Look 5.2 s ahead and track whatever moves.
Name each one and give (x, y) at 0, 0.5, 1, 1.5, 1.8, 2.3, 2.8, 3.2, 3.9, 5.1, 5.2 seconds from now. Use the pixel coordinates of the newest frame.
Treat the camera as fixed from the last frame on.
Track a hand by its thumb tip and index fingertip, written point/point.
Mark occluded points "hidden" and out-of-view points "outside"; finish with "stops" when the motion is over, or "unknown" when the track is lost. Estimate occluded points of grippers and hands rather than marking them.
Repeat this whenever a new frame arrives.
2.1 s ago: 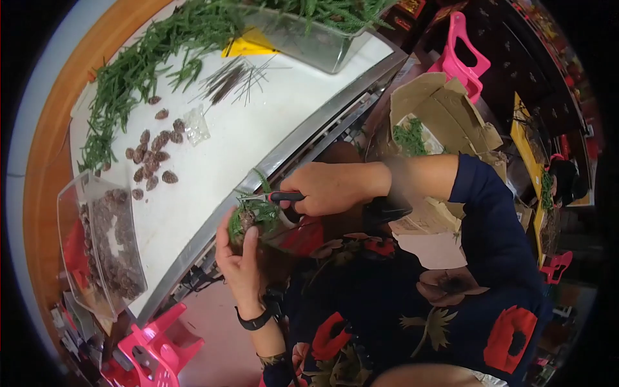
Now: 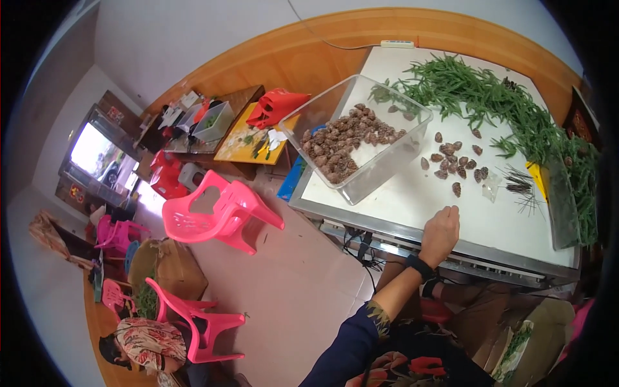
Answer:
green artificial pine sprig: (506, 146) (506, 146) (506, 146) (506, 146) (506, 146) (506, 146) (506, 146) (506, 146) (527, 153) (493, 233) (493, 233)
left hand: (460, 218)/(456, 219) (464, 219)/(460, 220) (462, 219)/(460, 219) (463, 220)/(462, 221) (463, 224)/(464, 223) (451, 221)/(451, 224) (450, 220)/(450, 216) (501, 161)/(497, 149) (519, 157)/(522, 153) (490, 227)/(485, 208) (487, 226)/(482, 207)

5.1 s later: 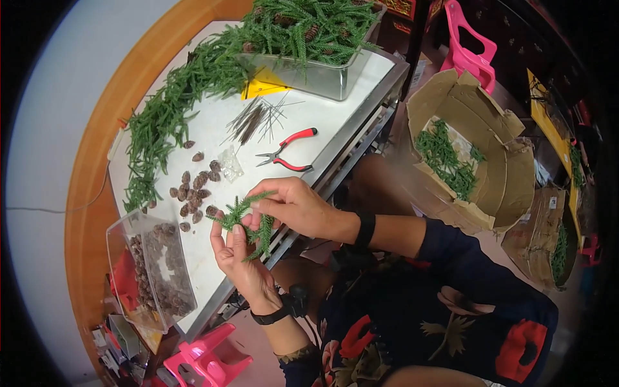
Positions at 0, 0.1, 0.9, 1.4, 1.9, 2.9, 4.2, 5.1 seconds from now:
green artificial pine sprig: (247, 219) (248, 219) (258, 225) (263, 225) (266, 233) (290, 243) (276, 224) (277, 237)
left hand: (236, 225)/(223, 212) (234, 228)/(222, 216) (239, 233)/(234, 226) (247, 233)/(240, 227) (250, 236)/(245, 234) (252, 236)/(260, 232) (260, 236)/(263, 230) (269, 240)/(263, 239)
right hand: (255, 209)/(247, 207) (256, 207)/(247, 207) (267, 206)/(258, 202) (275, 212)/(262, 205) (276, 217)/(267, 210) (282, 226)/(283, 231) (289, 220)/(281, 218) (287, 236)/(282, 230)

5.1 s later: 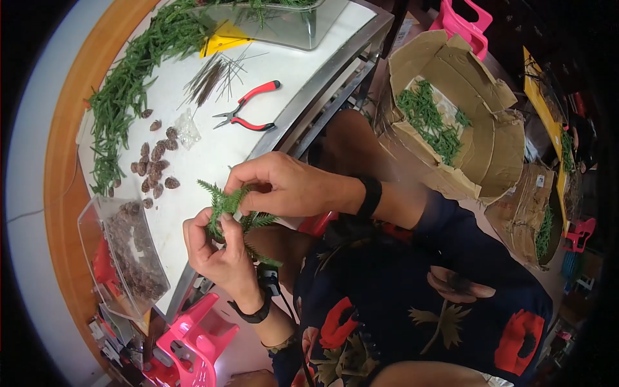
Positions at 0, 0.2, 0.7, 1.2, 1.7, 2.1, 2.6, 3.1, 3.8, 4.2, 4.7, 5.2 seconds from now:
green artificial pine sprig: (233, 211) (242, 212) (241, 208) (236, 203) (233, 209) (235, 204) (240, 209) (252, 208) (249, 220) (254, 213) (262, 209) (286, 208)
left hand: (225, 214)/(219, 213) (229, 214)/(228, 214) (226, 216)/(225, 210) (226, 217)/(220, 211) (226, 217)/(219, 214) (233, 212)/(224, 214) (242, 214)/(232, 215) (243, 214)/(235, 206) (244, 220)/(233, 218) (235, 221)/(228, 203) (243, 210)/(239, 191) (194, 209)/(192, 204)
right hand: (243, 209)/(238, 202) (240, 208)/(241, 203) (242, 205)/(241, 190) (244, 201)/(238, 182) (245, 204)/(237, 193) (246, 203)/(246, 195) (249, 197)/(248, 194) (252, 187)/(251, 185) (256, 215)/(251, 208) (256, 197)/(249, 191) (257, 192)/(253, 188) (264, 192)/(271, 191)

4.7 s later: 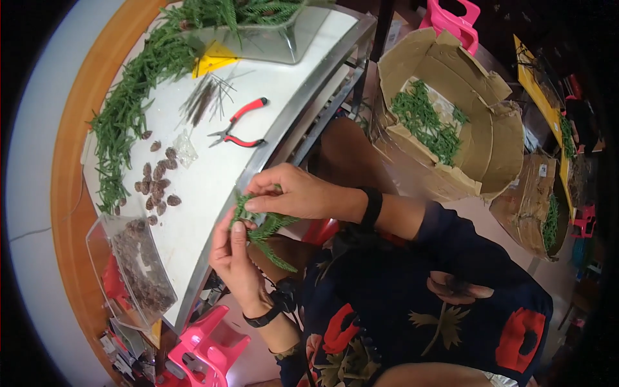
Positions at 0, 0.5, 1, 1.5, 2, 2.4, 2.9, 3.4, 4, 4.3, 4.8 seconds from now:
green artificial pine sprig: (259, 223) (282, 221) (260, 181) (225, 260) (55, 205) hidden hidden hidden hidden hidden hidden
left hand: (241, 224)/(236, 207) (197, 225)/(195, 220) (185, 235)/(187, 235) (189, 231)/(189, 231) (189, 232)/(191, 232) (190, 232)/(192, 232) (187, 234)/(190, 235) stops
right hand: (253, 207)/(250, 203) (260, 206)/(267, 205) (242, 160)/(247, 166) (211, 262)/(215, 255) (77, 168)/(82, 171) (194, 119)/(201, 119) (228, 96)/(226, 94) (212, 103)/(211, 104) stops

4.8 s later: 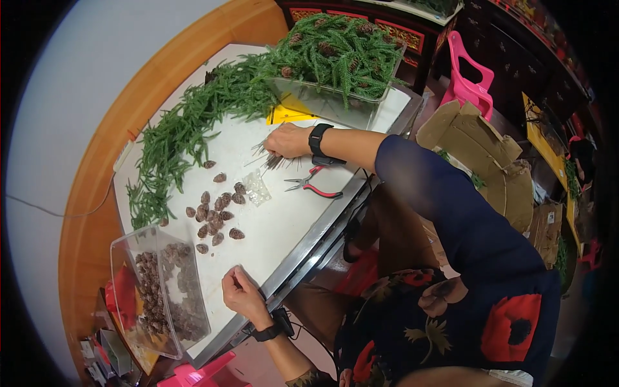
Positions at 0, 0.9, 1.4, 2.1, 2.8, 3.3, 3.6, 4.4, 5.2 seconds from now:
small brown pine cone: (236, 233) (236, 233) (229, 233) (280, 266) (284, 278) (290, 280) (292, 282) (310, 276) (324, 272)
thin dark wire: hidden hidden (286, 206) (293, 269) (292, 276) (279, 285) (272, 289) hidden hidden
left hand: (236, 269)/(237, 271) (237, 267)/(234, 269) (235, 234)/(223, 235) (284, 272)/(262, 267) (288, 282)/(265, 274) (287, 287)/(270, 275) (272, 293)/(268, 275) (276, 276)/(273, 261) (296, 283)/(301, 271)
right hand: (276, 153)/(277, 151) (276, 144)/(278, 143) (305, 202)/(305, 199) (306, 263)/(306, 259) (303, 271)/(304, 268) (304, 278)/(306, 273) (304, 286)/(308, 277) (309, 272)/(323, 268) (327, 261)/(329, 257)

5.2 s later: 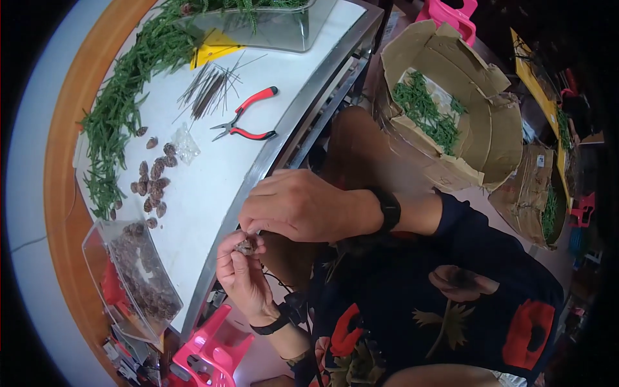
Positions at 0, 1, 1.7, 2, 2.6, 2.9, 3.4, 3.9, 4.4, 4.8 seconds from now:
small brown pine cone: (246, 246) (261, 252) (240, 255) (239, 255) (230, 260) (232, 260) (235, 259) (241, 256) (240, 259) (240, 261)
thin dark wire: hidden (241, 252) (219, 250) (219, 252) (212, 261) (213, 261) (215, 257) (221, 260) hidden hidden
left hand: (230, 253)/(237, 236) (246, 250)/(257, 237) (227, 256)/(239, 242) (224, 259)/(237, 245) (223, 264)/(226, 248) (220, 263)/(229, 248) (227, 263)/(229, 243) (235, 261)/(228, 237) (235, 262)/(237, 245) (229, 262)/(226, 244)
right hand: (255, 227)/(258, 220) (253, 245)/(254, 238) (241, 227)/(234, 224) (239, 221)/(227, 215) (231, 244)/(236, 242) (240, 241)/(246, 239) (246, 245)/(253, 240) (248, 243)/(253, 239) (231, 253)/(234, 247) (220, 260)/(225, 252)

